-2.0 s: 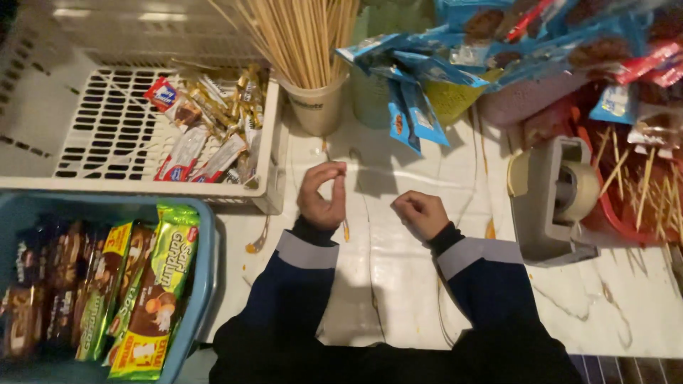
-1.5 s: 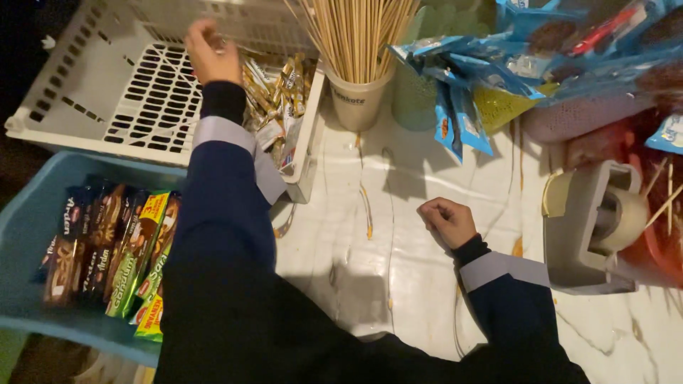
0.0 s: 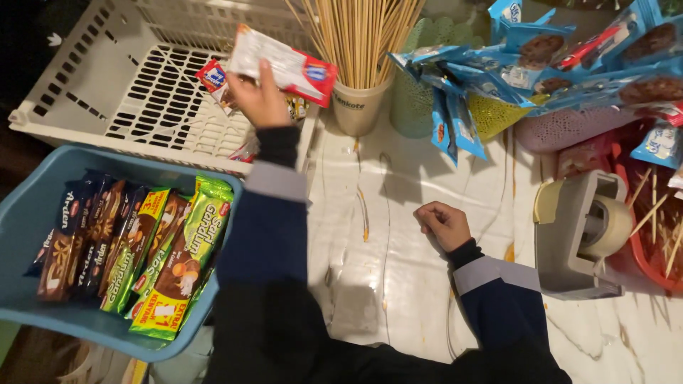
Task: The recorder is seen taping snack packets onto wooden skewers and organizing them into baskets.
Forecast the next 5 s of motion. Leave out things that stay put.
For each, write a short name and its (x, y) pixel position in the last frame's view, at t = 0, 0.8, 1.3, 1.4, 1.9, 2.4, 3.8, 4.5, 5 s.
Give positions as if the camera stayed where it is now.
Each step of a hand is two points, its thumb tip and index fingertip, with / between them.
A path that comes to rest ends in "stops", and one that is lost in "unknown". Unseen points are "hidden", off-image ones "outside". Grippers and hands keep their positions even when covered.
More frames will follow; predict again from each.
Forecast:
red and white snack packet: (283, 66) (424, 194) (444, 200) (443, 201) (437, 204) (436, 204) (432, 206) (420, 198) (405, 184)
left hand: (263, 62)/(243, 54) (407, 192)/(392, 175) (430, 225)/(423, 205) (417, 197)/(415, 189) (374, 79)/(383, 65) (386, 57)/(403, 26) (432, 207)/(428, 183) (411, 204)/(409, 184) (399, 185)/(397, 172)
right hand: (421, 212)/(417, 215) (445, 211)/(451, 189) (436, 211)/(442, 195) (437, 208)/(443, 194) (432, 211)/(437, 195) (432, 211)/(437, 196) (432, 212)/(435, 189) (420, 222)/(434, 185) (422, 215)/(424, 198)

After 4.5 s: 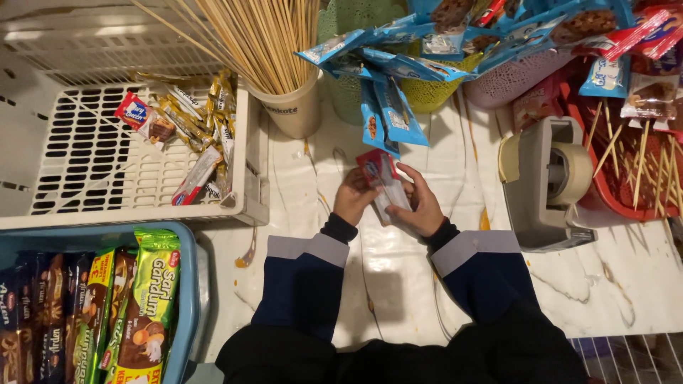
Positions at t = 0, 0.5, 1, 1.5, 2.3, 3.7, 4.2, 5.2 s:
red and white snack packet: (385, 185) (367, 174) (372, 180) (373, 179) (373, 180) stops
left hand: (379, 191)/(373, 170) (363, 174)/(358, 161) (377, 187)/(370, 164) (378, 185)/(370, 166) (377, 181)/(372, 169) stops
right hand: (391, 210)/(397, 167) (391, 202)/(389, 183) (390, 205)/(391, 196) (388, 207)/(389, 197) (390, 210)/(386, 201) (617, 236)/(609, 235) (598, 250)/(577, 259) (582, 248)/(558, 254)

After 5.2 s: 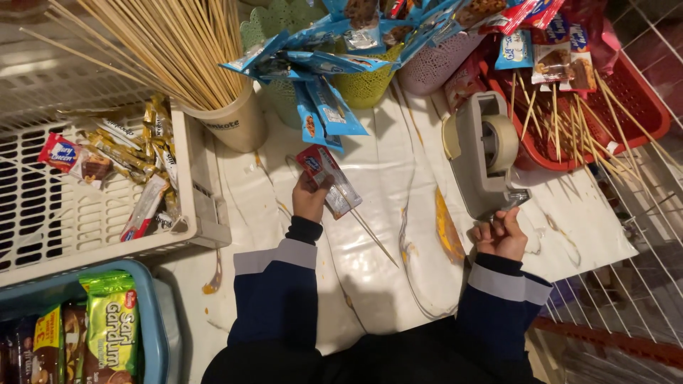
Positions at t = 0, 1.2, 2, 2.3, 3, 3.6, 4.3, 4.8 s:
red and white snack packet: (330, 181) (334, 178) (325, 177) (325, 177) (324, 179) (338, 186) (360, 194) (361, 194)
wooden skewer: (363, 224) (366, 221) (355, 210) (357, 213) (354, 216) (359, 239) (365, 245) (366, 246)
left hand: (330, 178)/(322, 165) (335, 177)/(327, 165) (330, 175)/(320, 162) (327, 174)/(312, 158) (329, 176)/(313, 160) (341, 186)/(325, 163) (366, 198)/(349, 167) (367, 197)/(348, 166)
right hand: (520, 207)/(502, 218) (460, 208)/(457, 204) (352, 190)/(347, 192) (363, 187)/(358, 185) (342, 210)/(379, 158) (367, 185)/(377, 161) (371, 181)/(373, 181) (370, 179)/(373, 181)

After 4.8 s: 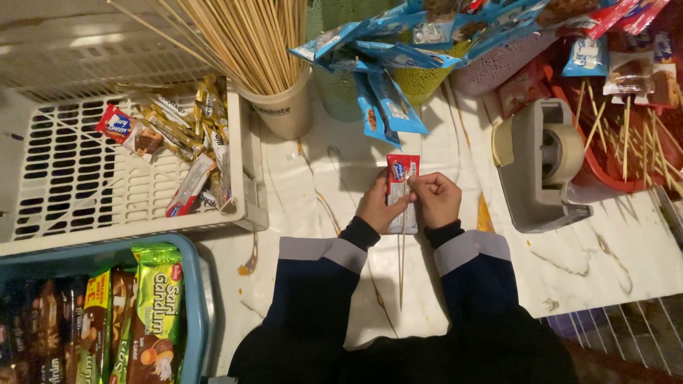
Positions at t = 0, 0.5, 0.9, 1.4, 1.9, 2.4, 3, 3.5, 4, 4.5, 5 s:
red and white snack packet: (402, 194) (402, 194) (403, 195) (403, 193) (403, 193) (397, 195) (398, 195) (395, 189) (386, 193) (384, 189) (373, 182)
wooden skewer: (402, 247) (403, 248) (405, 248) (407, 247) (409, 247) (400, 249) (402, 248) (400, 242) (393, 247) (400, 241) (400, 222)
left hand: (409, 198)/(391, 164) (409, 199)/(393, 165) (410, 201)/(393, 166) (413, 207)/(396, 164) (414, 206)/(397, 167) (399, 189)/(391, 169) (398, 188)/(387, 166) (395, 183)/(388, 163) (380, 175)/(383, 169) (377, 173)/(380, 164) (354, 169)/(360, 154)
right hand: (413, 180)/(416, 182) (413, 179)/(415, 182) (411, 180)/(420, 181) (410, 179)/(425, 179) (409, 179)/(429, 180) (403, 181)/(421, 182) (401, 180)/(421, 187) (400, 178)/(416, 191) (390, 188)/(392, 188) (391, 188)/(389, 186) (390, 221)/(388, 187)

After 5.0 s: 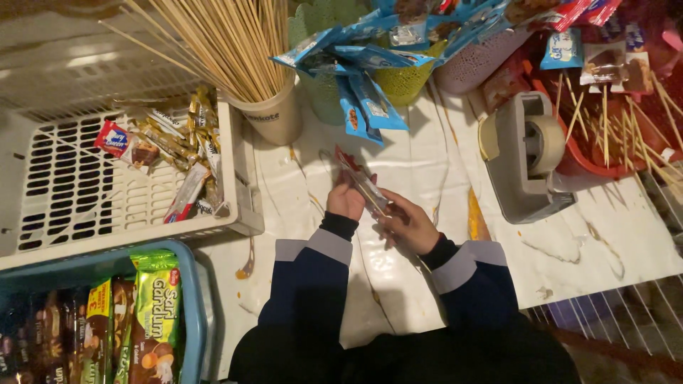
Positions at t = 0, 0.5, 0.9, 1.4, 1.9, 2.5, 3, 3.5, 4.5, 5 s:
red and white snack packet: (363, 183) (354, 179) (412, 164) (629, 69) (627, 43) (614, 38) stops
wooden skewer: (391, 221) (386, 216) (434, 210) (628, 124) (640, 82) (619, 104) hidden hidden hidden hidden
red and white snack packet: (187, 194) (187, 194) (187, 194) (187, 194) (187, 194) (187, 194) (187, 194) (187, 194) (147, 101) (354, 206)
left hand: (346, 172)/(351, 157) (356, 168)/(358, 155) (354, 169)/(365, 151) (356, 169)/(369, 155) (360, 170)/(371, 156) (361, 172)/(363, 160) outside (154, 171)/(135, 161) (138, 96)/(178, 91) (357, 221)/(353, 199)
right hand: (382, 221)/(378, 188) (390, 235)/(387, 203) (447, 231)/(441, 210) (619, 162)/(622, 131) (626, 117)/(628, 94) (467, 153)/(464, 144) (368, 209)/(363, 206) (368, 204)/(363, 202) (368, 204)/(364, 203) (392, 179)/(377, 182)

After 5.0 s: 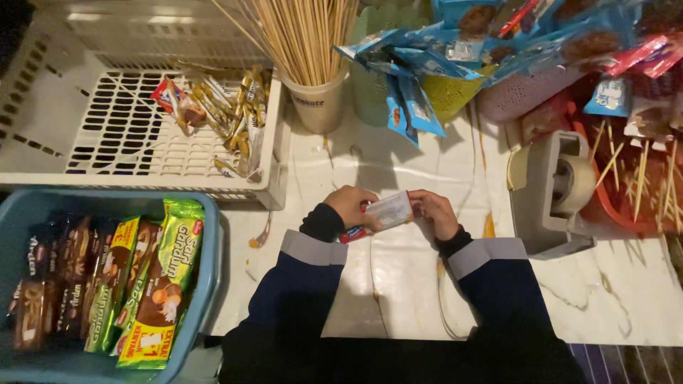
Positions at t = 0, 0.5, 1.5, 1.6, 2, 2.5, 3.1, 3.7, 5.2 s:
red and white snack packet: (378, 215) (395, 198) (384, 205) (385, 206) (384, 209) (385, 210) (386, 210) (386, 208) (394, 196)
left hand: (380, 231)/(380, 208) (374, 195)/(373, 171) (284, 83)/(276, 67) (288, 78)/(284, 60) (328, 55)/(337, 16) (322, 51)/(327, 21) (336, 68)/(349, 52) (339, 63)/(337, 19) (192, 29)/(173, 24)
right hand: (421, 197)/(405, 197) (413, 203)/(415, 203) (402, 216)/(402, 218) (402, 217)/(402, 218) (400, 219)/(400, 219) (400, 220)/(400, 220) (401, 219)/(401, 219) (400, 220)/(400, 219) (407, 214)/(411, 203)

